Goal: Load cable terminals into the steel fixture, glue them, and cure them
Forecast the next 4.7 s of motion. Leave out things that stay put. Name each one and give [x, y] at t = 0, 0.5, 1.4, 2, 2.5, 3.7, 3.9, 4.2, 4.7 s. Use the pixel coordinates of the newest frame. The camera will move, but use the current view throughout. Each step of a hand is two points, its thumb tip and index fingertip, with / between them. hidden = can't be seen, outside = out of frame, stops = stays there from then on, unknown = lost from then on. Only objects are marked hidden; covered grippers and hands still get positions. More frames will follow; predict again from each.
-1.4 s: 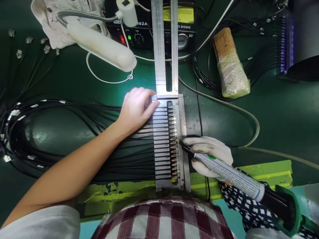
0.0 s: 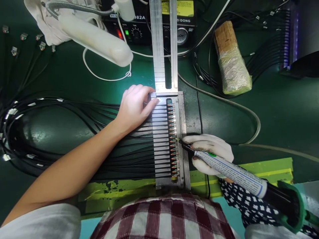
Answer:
glue dispensing syringe: [242, 178] [251, 193] [245, 191] [252, 198] [245, 192] [245, 190] [250, 198] [246, 202] [247, 202]
right hand: [190, 157]/[191, 150] [194, 165]/[195, 159] [191, 165]/[190, 159] [196, 169]/[195, 161] [191, 168]/[191, 161] [190, 165]/[190, 159] [195, 170]/[194, 163] [193, 175]/[193, 168] [193, 176]/[192, 168]

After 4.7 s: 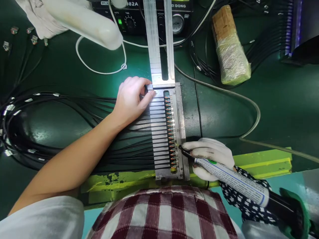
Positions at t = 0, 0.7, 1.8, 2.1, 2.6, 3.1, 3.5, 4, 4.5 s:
glue dispensing syringe: [244, 186] [243, 184] [244, 194] [245, 195] [243, 192] [246, 205] [245, 202] [247, 205] [244, 201]
right hand: [191, 164]/[190, 157] [190, 162]/[189, 155] [191, 170]/[191, 164] [191, 170]/[190, 163] [190, 167]/[189, 162] [193, 177]/[192, 169] [193, 175]/[191, 168] [194, 178]/[192, 171] [191, 174]/[191, 168]

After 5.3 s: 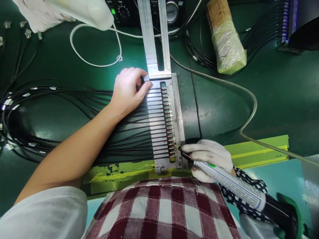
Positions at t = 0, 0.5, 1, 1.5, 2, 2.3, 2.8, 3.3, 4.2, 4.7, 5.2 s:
glue dispensing syringe: [242, 190] [243, 191] [241, 189] [248, 199] [240, 196] [241, 197] [242, 199] [240, 196] [244, 206] [243, 204] [249, 213]
right hand: [190, 166]/[189, 161] [191, 169]/[190, 163] [189, 165]/[190, 160] [196, 174]/[193, 166] [190, 172]/[189, 165] [190, 173]/[190, 166] [190, 173]/[190, 167] [190, 172]/[190, 165] [193, 181]/[191, 172] [191, 179]/[191, 172] [197, 186]/[194, 176]

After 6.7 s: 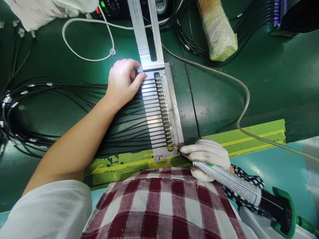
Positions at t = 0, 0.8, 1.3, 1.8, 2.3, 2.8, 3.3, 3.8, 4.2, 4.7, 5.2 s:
glue dispensing syringe: [239, 186] [236, 183] [275, 133] outside [281, 82] [243, 69] outside outside stops
tape-wrapped cardboard sleeve: [217, 25] [217, 25] [217, 25] [235, 32] [151, 96] [166, 99] [226, 53] [230, 36] stops
hinged steel fixture: [161, 112] [161, 112] [161, 112] [161, 112] [161, 112] [161, 112] [161, 112] [161, 112] [157, 106] [167, 112] [166, 115]
left hand: [146, 73]/[140, 71] [143, 75]/[141, 72] [146, 71]/[143, 62] [225, 57]/[260, 7] [104, 117]/[100, 95] [130, 124]/[127, 105] [156, 115]/[154, 104] [137, 94]/[138, 89] [136, 93]/[137, 88] [135, 123]/[139, 122] [148, 180]/[153, 151]
right hand: [190, 169]/[188, 161] [189, 167]/[188, 160] [289, 135]/[261, 118] outside outside/[297, 70] outside/[216, 46] [231, 23]/[222, 24] outside unknown

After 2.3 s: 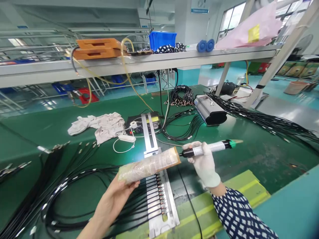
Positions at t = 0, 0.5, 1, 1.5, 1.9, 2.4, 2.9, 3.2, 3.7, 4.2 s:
glue dispensing syringe: [207, 148] [191, 145] [179, 115] [176, 117] stops
tape-wrapped cardboard sleeve: [150, 166] [156, 166] [183, 139] [184, 132] stops
hinged steel fixture: [160, 193] [160, 193] [160, 193] [160, 193] [150, 173] [164, 181] [163, 184] [166, 172] hidden hidden
bundle of black cables: [75, 183] [75, 183] [75, 183] [75, 183] [75, 183] [75, 183] [75, 183] [75, 183] [120, 217] [221, 172]
left hand: [127, 179]/[127, 169] [137, 183]/[137, 173] [151, 177]/[151, 171] [142, 167]/[143, 164] [141, 166]/[142, 163] [139, 187]/[141, 187] outside/[150, 224] outside/[147, 216] [59, 229]/[66, 227] [204, 159]/[205, 166]
right hand: [204, 141]/[192, 147] [188, 144]/[170, 143] [176, 134]/[178, 131] [152, 118]/[152, 116] [139, 106]/[140, 106] outside/[163, 230] [172, 206]/[170, 196] [173, 187]/[170, 181] unknown

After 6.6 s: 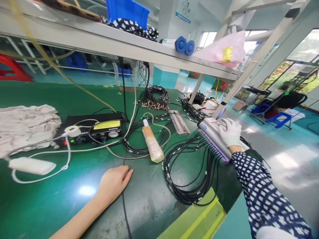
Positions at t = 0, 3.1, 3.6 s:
silver UV curing lamp: [222, 138] [217, 148] [217, 148]
hinged steel fixture: [178, 122] [103, 233] outside
bundle of black cables: [142, 136] outside hidden
left hand: [131, 170]/[124, 179] outside unknown
right hand: [216, 126]/[220, 119] outside/[129, 232] [57, 211]/[90, 187]

